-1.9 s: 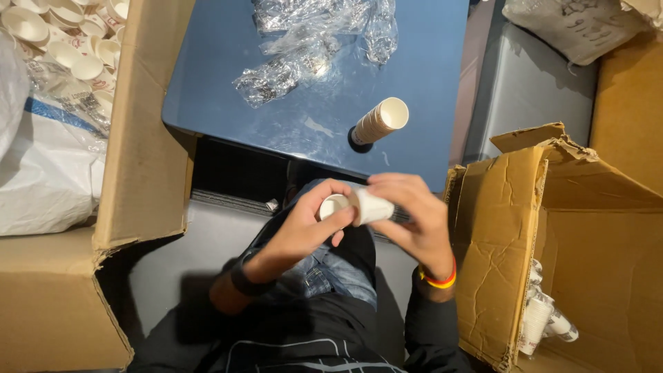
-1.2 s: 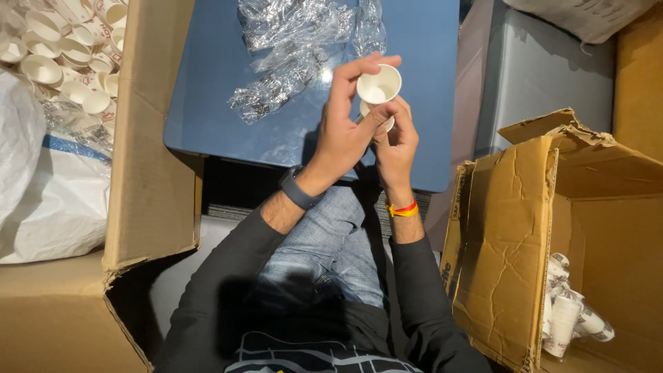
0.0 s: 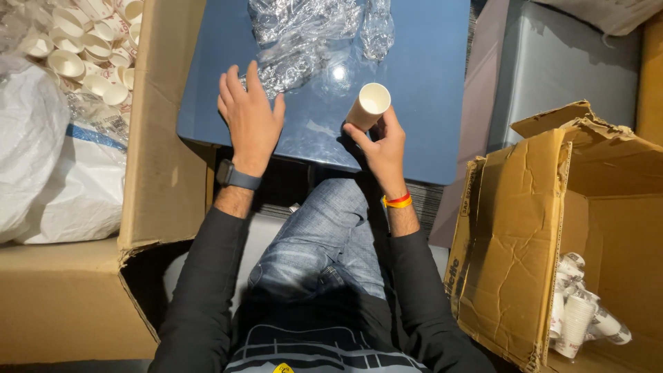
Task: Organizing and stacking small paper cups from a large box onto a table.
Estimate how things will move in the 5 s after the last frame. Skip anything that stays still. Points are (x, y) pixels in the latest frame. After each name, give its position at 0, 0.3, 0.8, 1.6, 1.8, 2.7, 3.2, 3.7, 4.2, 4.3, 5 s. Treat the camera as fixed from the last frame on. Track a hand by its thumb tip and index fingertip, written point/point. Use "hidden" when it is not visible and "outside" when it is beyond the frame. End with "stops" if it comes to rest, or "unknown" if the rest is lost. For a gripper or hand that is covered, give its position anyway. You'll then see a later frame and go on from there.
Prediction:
tall stack of white paper cups: (367, 109) (365, 110) (375, 104) (375, 102) (375, 102) (385, 128) (366, 219) (375, 200) (363, 210) (360, 211) (347, 216)
clear plastic sleeve: (290, 68) (319, 94) (299, 116) (337, 194) (333, 196) (315, 226) (319, 219) (325, 221) (321, 216) (319, 209) (316, 221)
left hand: (285, 97)/(261, 63) (303, 113)/(292, 101) (283, 148)/(280, 112) (320, 218)/(320, 199) (318, 220)/(316, 205) (310, 227)/(311, 217) (324, 209)/(326, 194) (322, 229)/(328, 197) (331, 235)/(331, 198) (331, 235)/(332, 196) (341, 239)/(337, 199)
right hand: (347, 128)/(364, 104) (345, 129)/(363, 103) (353, 122)/(375, 98) (340, 227)/(343, 211) (339, 224)/(343, 214) (370, 148)/(425, 107) (346, 241)/(406, 192) (358, 213)/(426, 184) (343, 227)/(405, 194) (340, 230)/(394, 198) (359, 241)/(366, 205)

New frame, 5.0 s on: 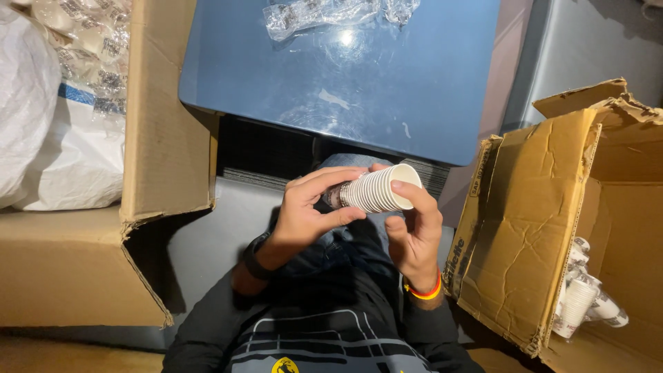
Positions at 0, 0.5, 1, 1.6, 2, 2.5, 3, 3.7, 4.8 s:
tall stack of white paper cups: (375, 191) (392, 216) (393, 225) (378, 222) (374, 226) (377, 232) (391, 220) (383, 230) (376, 216)
clear plastic sleeve: (336, 196) (351, 223) (355, 226) (352, 218) (357, 225) (362, 224) (381, 213) (381, 222) (374, 206)
left hand: (362, 215)/(360, 172) (375, 249)/(378, 191) (385, 246)/(387, 198) (379, 243)/(382, 190) (377, 246)/(385, 198) (376, 251)/(380, 199) (372, 230)/(369, 182) (382, 234)/(382, 214) (376, 243)/(380, 231)
right hand: (385, 218)/(395, 180) (407, 229)/(409, 213) (385, 239)/(406, 229) (372, 253)/(381, 221) (365, 248)/(373, 227) (384, 244)/(393, 220) (409, 211)/(415, 202) (400, 213)/(404, 201) (381, 238)/(380, 210)

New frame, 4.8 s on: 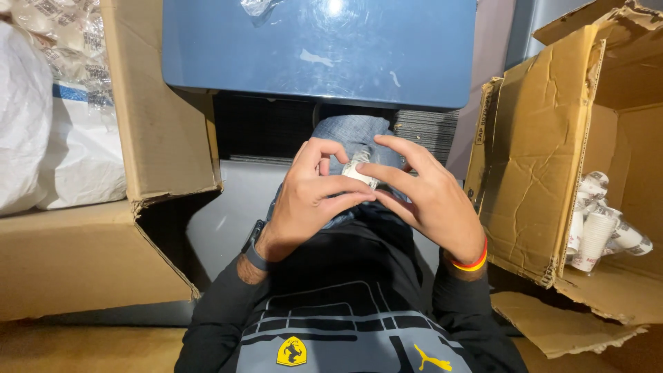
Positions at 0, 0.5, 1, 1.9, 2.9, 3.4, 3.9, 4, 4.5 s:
clear plastic sleeve: (359, 163) (361, 162) (358, 163) (360, 162) (355, 165) (359, 174) (356, 172) (356, 172) (357, 181)
left hand: (368, 200)/(368, 187) (366, 200)/(368, 188) (367, 206)/(369, 191) (367, 202)/(370, 190) (368, 205)/(368, 192) (369, 206)/(369, 194) (362, 196)/(363, 186) (361, 193)/(361, 184) (365, 196)/(353, 176)
right hand: (373, 195)/(367, 166) (377, 194)/(376, 179) (376, 193)/(373, 174) (377, 195)/(374, 177) (377, 192)/(373, 173) (374, 190)/(368, 172) (368, 193)/(365, 177) (369, 190)/(371, 180) (374, 179)/(372, 165)

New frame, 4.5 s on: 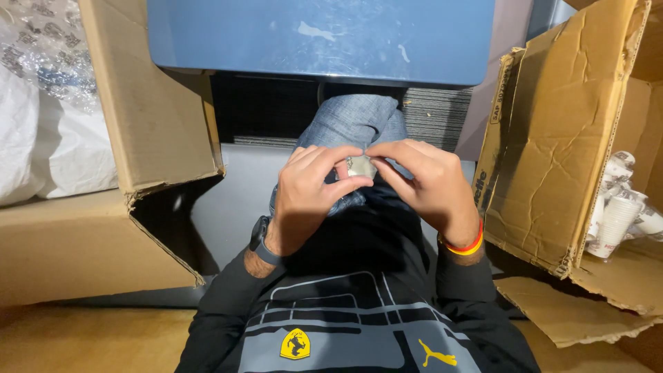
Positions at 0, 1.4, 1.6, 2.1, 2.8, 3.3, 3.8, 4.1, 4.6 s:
tall stack of white paper cups: (359, 168) (367, 148) (372, 151) (374, 180) (376, 102) (373, 3) (364, 74) (369, 113) (396, 129)
clear plastic sleeve: (359, 167) (367, 148) (372, 151) (375, 178) (377, 97) outside (365, 68) (369, 113) (395, 127)
left hand: (369, 183)/(356, 161) (355, 149)/(356, 135) (355, 143)/(357, 122) (353, 173)/(351, 133) (352, 28)/(309, 30) outside (366, 36)/(352, 7) (376, 78)/(356, 54) (399, 136)/(405, 103)
right hand: (378, 164)/(376, 149) (395, 150)/(396, 136) (401, 148)/(403, 134) (404, 183)/(407, 165) (416, 42)/(449, 21) outside (373, 43)/outside (349, 121)/(362, 45) (378, 142)/(399, 95)

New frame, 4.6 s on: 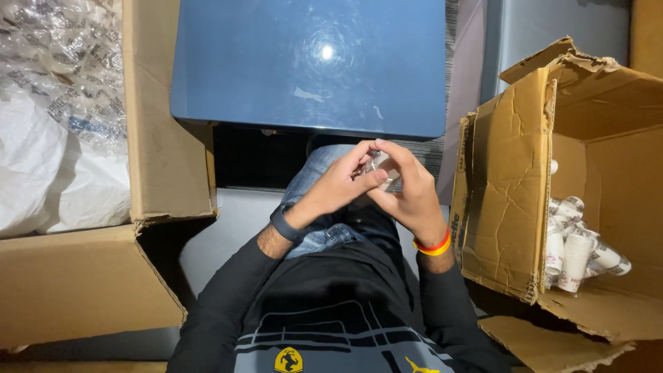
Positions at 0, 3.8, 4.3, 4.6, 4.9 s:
right hand: (366, 180)/(383, 143) (387, 202)/(391, 190) (409, 200)/(413, 187) (399, 197)/(403, 182) (395, 203)/(400, 189)

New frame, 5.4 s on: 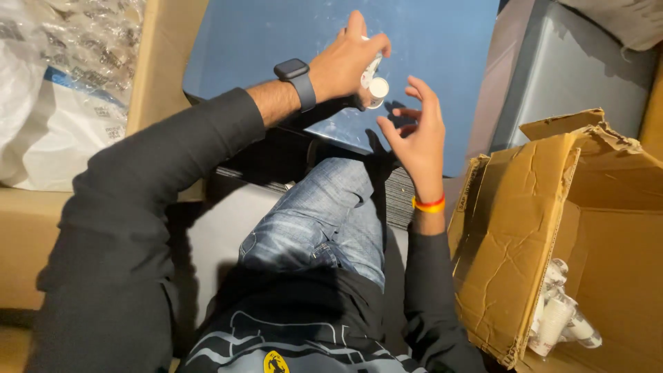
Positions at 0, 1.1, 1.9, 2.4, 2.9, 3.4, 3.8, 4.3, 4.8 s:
bunch of printed paper cups: (369, 66) (300, 53) (305, 60) (309, 59) (306, 58) (307, 58) (301, 52) (288, 48) (299, 53)
small printed paper cup: hidden (334, 17) (359, 73) (361, 52) (352, 88) (382, 81) (364, 78) stops
small printed paper cup: (374, 92) (326, 75) (326, 75) (326, 75) (326, 75) (326, 75) (326, 75) (340, 68) (382, 60)
left hand: (363, 109)/(386, 55) (324, 57)/(304, 42) (322, 56)/(315, 51) (324, 52)/(317, 48) (322, 56)/(319, 54) (319, 48)/(318, 49) (308, 42)/(313, 43) (289, 34)/(295, 35) (305, 42)/(307, 41)
right hand: (379, 124)/(409, 85) (380, 24)/(387, 12) (362, 82)/(370, 76) (368, 73)/(372, 67) (351, 101)/(359, 68) (388, 79)/(391, 67) (346, 91)/(368, 68) (332, 84)/(338, 64) (378, 68)/(390, 59)

